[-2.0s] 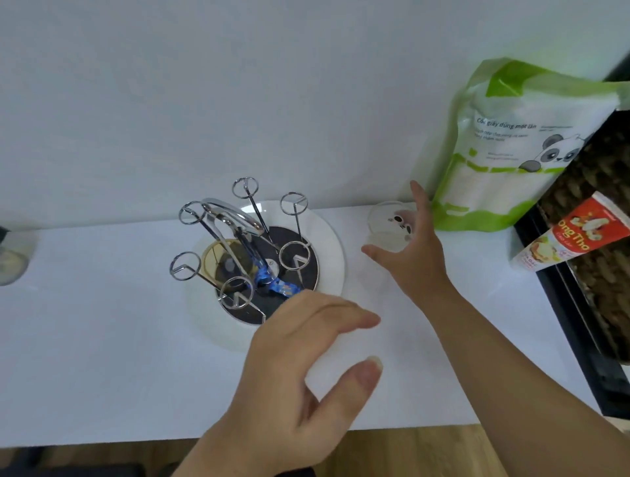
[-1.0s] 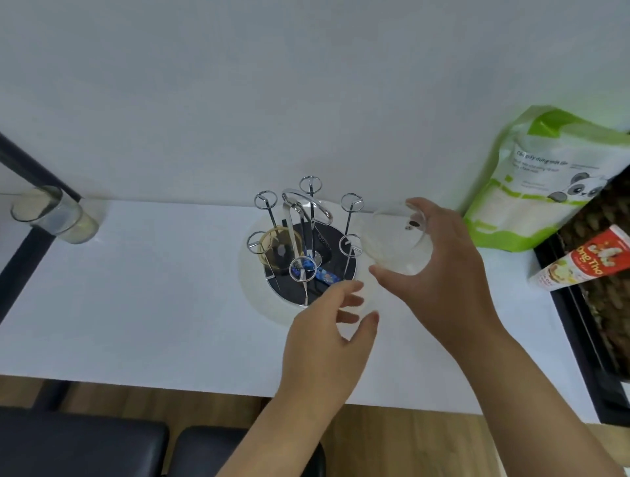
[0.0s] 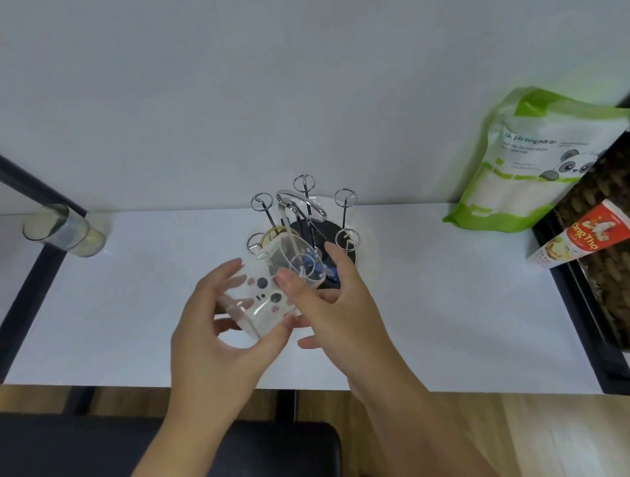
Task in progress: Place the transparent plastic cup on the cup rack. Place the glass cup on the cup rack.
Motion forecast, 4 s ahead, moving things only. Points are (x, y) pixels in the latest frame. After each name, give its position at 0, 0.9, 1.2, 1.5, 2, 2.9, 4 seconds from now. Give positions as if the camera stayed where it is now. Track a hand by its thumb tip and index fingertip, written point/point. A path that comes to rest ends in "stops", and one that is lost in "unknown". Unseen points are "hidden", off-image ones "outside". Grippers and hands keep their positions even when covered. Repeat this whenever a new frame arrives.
transparent plastic cup with cartoon face: (272, 286) (300, 259) (302, 264) (296, 265) (290, 269) stops
pale tinted glass cup: (64, 231) (64, 231) (64, 231) (64, 231) (64, 231) (76, 220) (172, 184)
left hand: (294, 324)/(244, 260) (321, 280)/(299, 228) (323, 284)/(304, 241) (325, 289)/(297, 223) (200, 271)/(184, 246) (86, 222)/(31, 185) (219, 324)/(203, 260)
right hand: (277, 273)/(327, 230) (328, 252)/(308, 257) (329, 259)/(302, 286) (322, 257)/(297, 282) (316, 291)/(297, 293) (90, 242)/(83, 263) (167, 143)/(171, 165)

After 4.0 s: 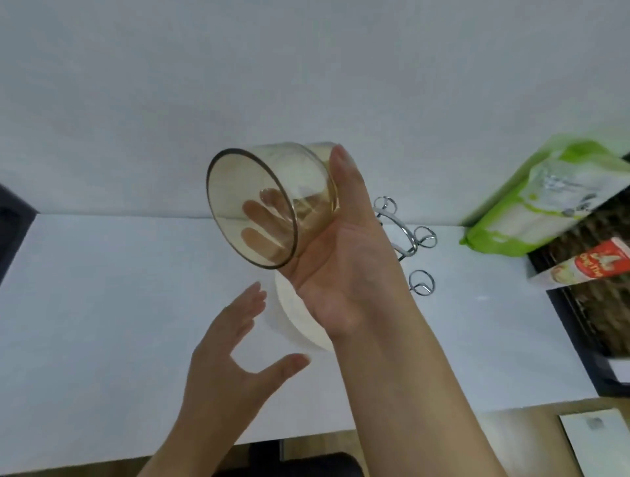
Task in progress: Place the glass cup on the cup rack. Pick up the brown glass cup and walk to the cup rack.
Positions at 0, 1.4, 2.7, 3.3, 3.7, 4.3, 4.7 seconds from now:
pale tinted glass cup: (278, 202) (457, 267) (412, 287) (412, 299) (412, 299) hidden hidden
left hand: (311, 372)/(273, 291) (416, 325)/(368, 262) (386, 320)/(355, 260) (539, 315)/(498, 235) unknown
right hand: (327, 156)/(281, 177) (443, 280)/(475, 232) (392, 314)/(416, 259) (615, 347)/(620, 270) unknown

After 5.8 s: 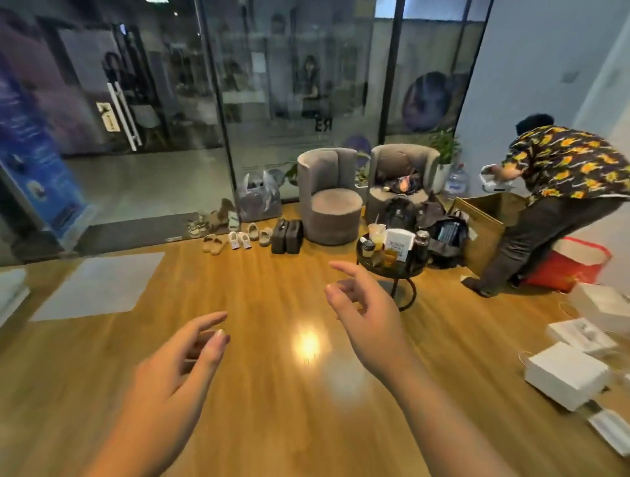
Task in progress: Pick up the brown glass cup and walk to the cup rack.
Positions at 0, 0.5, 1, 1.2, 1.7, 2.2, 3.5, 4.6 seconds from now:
brown glass cup: (390, 258) (390, 258) (390, 258) (390, 258) (390, 258) (390, 256) (460, 212) hidden
left hand: (219, 329)/(232, 314) (338, 174)/(346, 175) (376, 174)/(380, 172) (382, 186)/(386, 187) (383, 232)/(386, 229) (382, 244)/(383, 237) (454, 215)/(465, 208) unknown
right hand: (331, 284)/(331, 260) (359, 187)/(364, 183) (390, 187)/(397, 185) (390, 199)/(397, 198) (385, 245)/(399, 239) (383, 256)/(401, 248) (445, 207)/(484, 203) unknown

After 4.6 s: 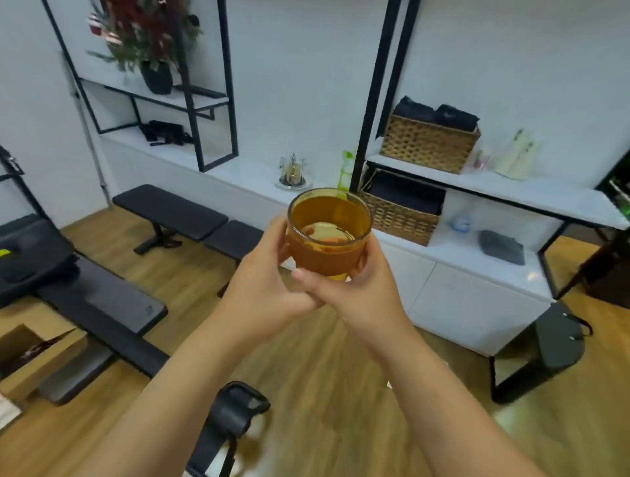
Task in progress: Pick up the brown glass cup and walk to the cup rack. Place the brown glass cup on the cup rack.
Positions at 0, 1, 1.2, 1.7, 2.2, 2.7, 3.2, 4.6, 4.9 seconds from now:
brown glass cup: (328, 236) (324, 113) (313, 108) (310, 116) (312, 137) (310, 152) (310, 159) (299, 167) (298, 172)
left hand: (331, 284)/(319, 215) (333, 116)/(318, 98) (321, 108)/(308, 94) (312, 120)/(305, 105) (300, 149)/(295, 146) (297, 163)/(295, 163) (290, 164)/(290, 164) (289, 165)/(287, 158) (288, 165)/(287, 158)
right hand: (291, 274)/(331, 221) (315, 124)/(323, 112) (314, 114)/(314, 113) (314, 118)/(306, 116) (315, 136)/(308, 133) (313, 151)/(307, 150) (314, 157)/(310, 156) (298, 165)/(297, 158) (297, 170)/(296, 163)

